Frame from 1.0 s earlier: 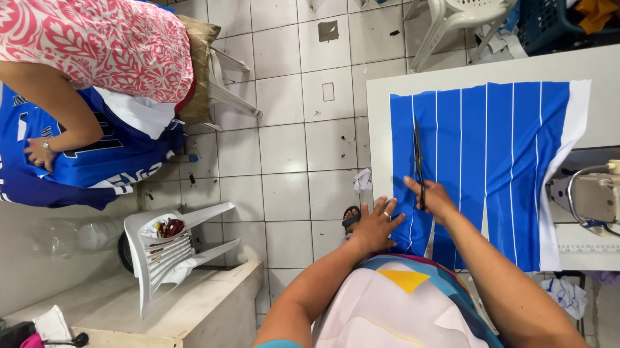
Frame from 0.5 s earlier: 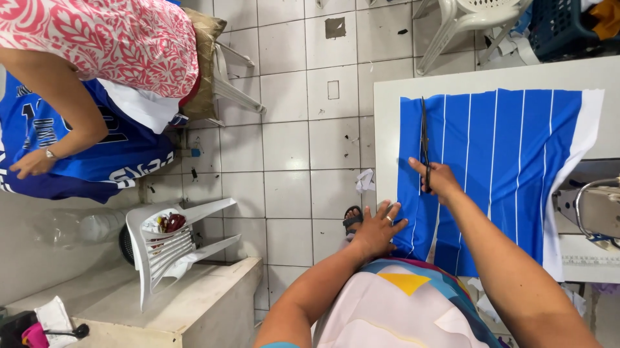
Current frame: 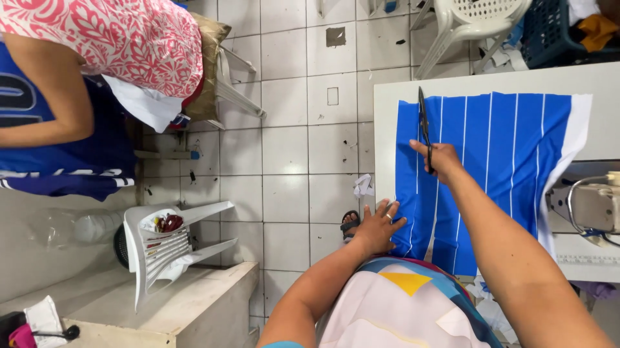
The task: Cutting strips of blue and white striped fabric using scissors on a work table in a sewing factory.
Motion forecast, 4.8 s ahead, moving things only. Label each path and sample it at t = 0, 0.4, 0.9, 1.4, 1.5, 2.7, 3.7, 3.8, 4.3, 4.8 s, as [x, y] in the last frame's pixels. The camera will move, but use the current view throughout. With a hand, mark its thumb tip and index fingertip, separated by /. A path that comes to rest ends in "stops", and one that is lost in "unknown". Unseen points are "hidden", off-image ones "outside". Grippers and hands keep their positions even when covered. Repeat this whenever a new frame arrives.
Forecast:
black scissors: [425, 132] [452, 225] [444, 230] [447, 204] [445, 199] [449, 145] [464, 131] [463, 127] [480, 255] [468, 234]
left hand: [393, 246]/[404, 220] [407, 247]/[421, 218] [407, 253]/[421, 225] [406, 252]/[420, 226] [406, 252]/[420, 226] [404, 250]/[418, 227] [416, 255]/[423, 234] [416, 256]/[423, 234] [430, 256]/[441, 226] [430, 260]/[441, 229]
right hand: [412, 140]/[424, 157] [449, 239]/[453, 255] [433, 243]/[439, 260] [430, 215]/[441, 233] [429, 215]/[442, 230] [433, 156]/[446, 173] [454, 138]/[461, 159] [453, 132]/[460, 152] [478, 271]/[485, 290] [457, 249]/[463, 265]

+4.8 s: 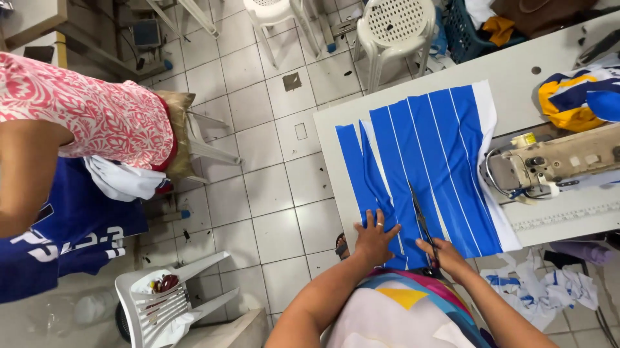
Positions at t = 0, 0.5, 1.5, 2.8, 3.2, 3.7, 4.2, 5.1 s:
black scissors: [422, 224] [418, 209] [408, 170] [434, 174] [462, 253] [440, 216] [432, 184] [420, 148]
left hand: [395, 257]/[399, 225] [393, 258]/[399, 228] [391, 255]/[398, 230] [396, 248]/[403, 218] [417, 253]/[418, 217] [414, 254]/[415, 220] [412, 254]/[415, 221] [407, 254]/[412, 225]
right hand: [415, 240]/[426, 254] [407, 220]/[420, 237] [397, 183]/[414, 197] [432, 186]/[443, 203] [461, 272]/[475, 291] [428, 232]/[446, 245] [421, 200]/[436, 215] [407, 161]/[424, 176]

